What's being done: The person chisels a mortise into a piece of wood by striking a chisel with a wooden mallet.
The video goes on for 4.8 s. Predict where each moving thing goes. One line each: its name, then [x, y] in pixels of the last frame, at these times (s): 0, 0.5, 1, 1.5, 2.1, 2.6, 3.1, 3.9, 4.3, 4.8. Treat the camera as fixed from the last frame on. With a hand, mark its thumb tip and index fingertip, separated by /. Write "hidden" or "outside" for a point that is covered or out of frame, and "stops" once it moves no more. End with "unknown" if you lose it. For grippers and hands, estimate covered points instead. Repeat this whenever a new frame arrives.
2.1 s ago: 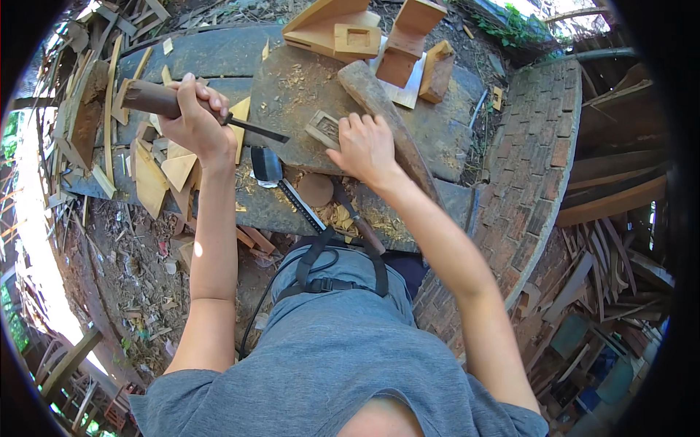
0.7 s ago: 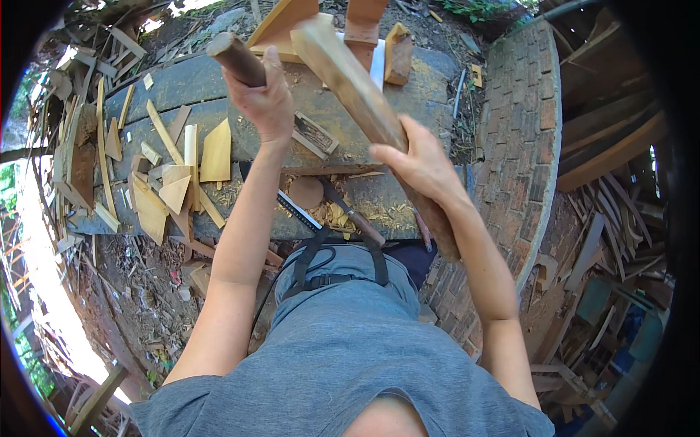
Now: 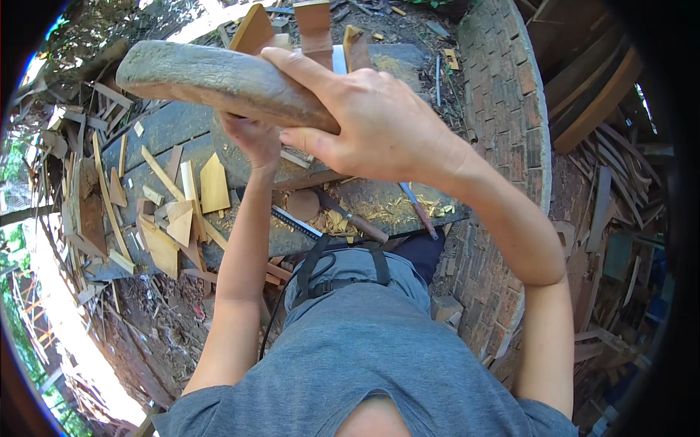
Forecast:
wood-handled chisel: [223, 108] [216, 110] [204, 146] [214, 126] [215, 134] [214, 132] [226, 135] [229, 148] [230, 153] [224, 163]
wooden club mallet: [290, 104] [353, 160] [347, 165] [351, 164] [350, 163] [356, 167] [348, 153] [267, 197] [252, 217] [323, 166]
small mortised wood block: [296, 155] [296, 155] [296, 155] [296, 155] [296, 155] [277, 136] stops
left hand: [269, 93]/[229, 80] [211, 81]/[197, 89] [178, 132]/[175, 142] [192, 110]/[179, 119] [204, 109]/[203, 121] [198, 106]/[197, 118] [224, 106]/[220, 117] [217, 126]/[211, 135] [225, 127]/[219, 135] [217, 150]/[212, 150]
right hand: [298, 134]/[287, 60] [364, 192]/[369, 141] [362, 199]/[364, 152] [366, 197]/[367, 150] [363, 198]/[365, 151] [367, 203]/[374, 158] [356, 192]/[362, 133] [280, 215]/[229, 179] [289, 227]/[228, 201] [346, 209]/[344, 144]

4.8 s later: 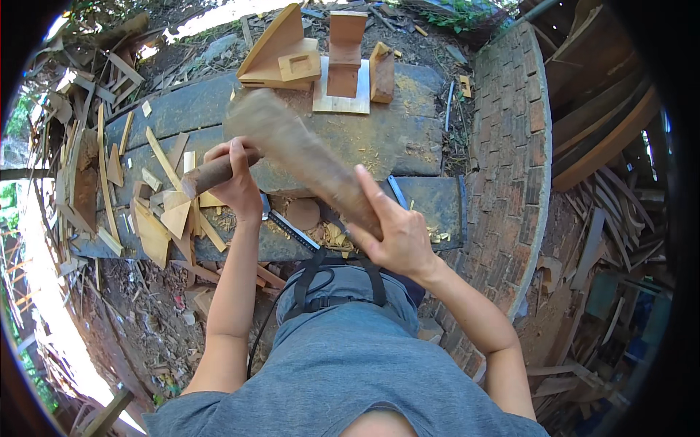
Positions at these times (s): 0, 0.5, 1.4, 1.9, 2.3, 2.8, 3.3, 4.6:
wood-handled chisel: [232, 165] [238, 159] [232, 125] [234, 124] [236, 121] [239, 120] [232, 143] [222, 125]
wooden club mallet: [334, 184] [362, 184] [363, 180] [364, 179] [362, 181] [288, 180] [342, 172] [365, 193]
left hand: [226, 151]/[221, 149] [238, 140]/[233, 140] [225, 103]/[221, 111] [232, 103]/[225, 110] [242, 97]/[233, 105] [261, 102]/[248, 113] [222, 124]/[215, 129] [203, 97]/[202, 107]
right hand: [352, 230]/[360, 166] [381, 224]/[387, 176] [378, 221]/[387, 174] [379, 220]/[387, 173] [377, 221]/[387, 174] [343, 216]/[307, 151] [360, 225]/[375, 155] [382, 232]/[391, 186]

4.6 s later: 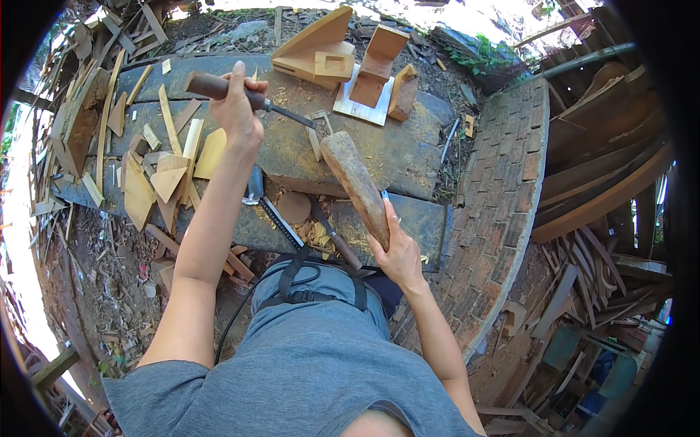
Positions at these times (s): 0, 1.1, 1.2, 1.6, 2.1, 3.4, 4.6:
wood-handled chisel: [249, 98] [268, 104] [268, 105] [270, 109] [266, 114] [271, 96] hidden
wooden club mallet: [363, 199] [368, 150] [300, 150] [263, 186] [383, 193] [372, 197] [292, 167]
left hand: [241, 66]/[236, 75] [279, 74]/[272, 88] [278, 74]/[270, 90] [272, 77]/[267, 91] [264, 84]/[256, 98] [268, 61]/[262, 76] [269, 92]/[265, 108]
right hand: [370, 239]/[389, 198] [367, 216]/[409, 152] [358, 217]/[382, 138] [322, 220]/[305, 146] [379, 233]/[406, 186] [376, 237]/[395, 194] [347, 236]/[370, 144]

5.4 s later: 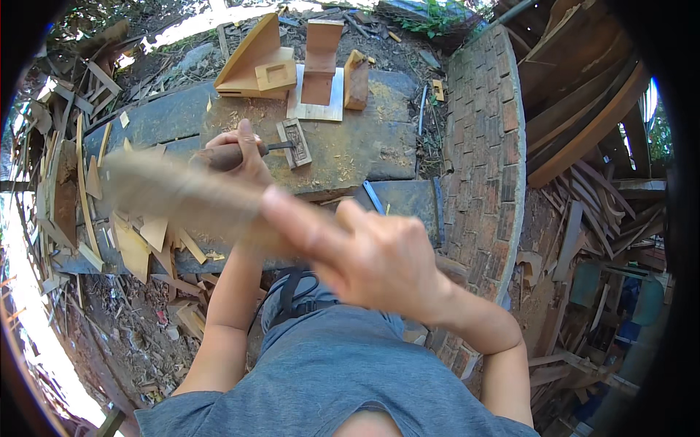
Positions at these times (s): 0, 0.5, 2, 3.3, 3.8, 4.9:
wood-handled chisel: [243, 153] [220, 172] [279, 115] [278, 151] [236, 115] [251, 155]
wooden club mallet: [268, 221] [353, 192] [356, 225] [380, 210] [376, 213] [283, 208]
small mortised wood block: [293, 143] [293, 143] [293, 144] [290, 161] [307, 155] [307, 155]
left hand: [243, 119]/[235, 135] [222, 138]/[216, 153] [286, 122]/[279, 113] [283, 158]/[271, 155] [246, 67]/[243, 82] [225, 129]/[222, 140]
right hand: [316, 251]/[267, 204] [368, 237]/[378, 181] [379, 259]/[378, 216] [391, 247]/[401, 207] [387, 250]/[398, 209] [317, 249]/[286, 183]

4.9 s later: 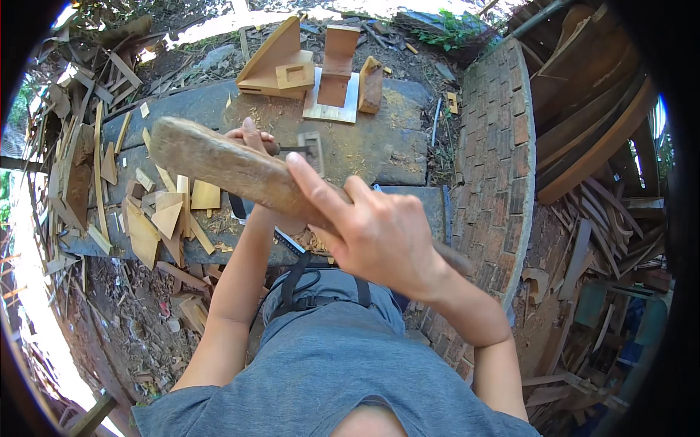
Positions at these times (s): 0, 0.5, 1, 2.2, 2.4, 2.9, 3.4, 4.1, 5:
wood-handled chisel: [268, 147] [235, 155] [275, 150] [285, 95] [285, 100] [292, 113] [286, 115] [267, 167] [298, 84]
wooden club mallet: [295, 191] [339, 193] [373, 213] [371, 209] [370, 208] [387, 199] [378, 133] [389, 207] [384, 207]
left hand: [245, 121]/[241, 131] [245, 133]/[242, 142] [279, 129]/[269, 131] [295, 61]/[279, 69] [295, 78]/[272, 80] [311, 92]/[285, 95] [311, 107]/[264, 90] [276, 158]/[250, 158] [311, 54]/[297, 59]
right hand: [324, 235]/[300, 166] [362, 246]/[369, 186] [391, 254]/[399, 209] [389, 248]/[396, 206] [389, 247]/[395, 205] [388, 239]/[403, 194] [397, 197]/[410, 115] [396, 244]/[413, 199] [395, 246]/[409, 203]

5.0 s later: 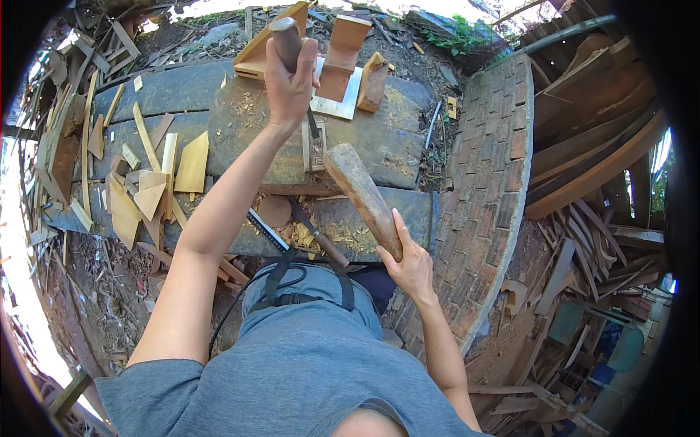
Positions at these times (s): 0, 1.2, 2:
wood-handled chisel: [297, 74] [290, 147] [293, 132]
wooden club mallet: [372, 210] [387, 217] [386, 217]
left hand: [316, 44]/[301, 47] [321, 126]/[314, 115] [315, 105]/[299, 112]
right hand: [379, 251]/[397, 209] [384, 255]/[411, 218] [383, 257]/[410, 220]

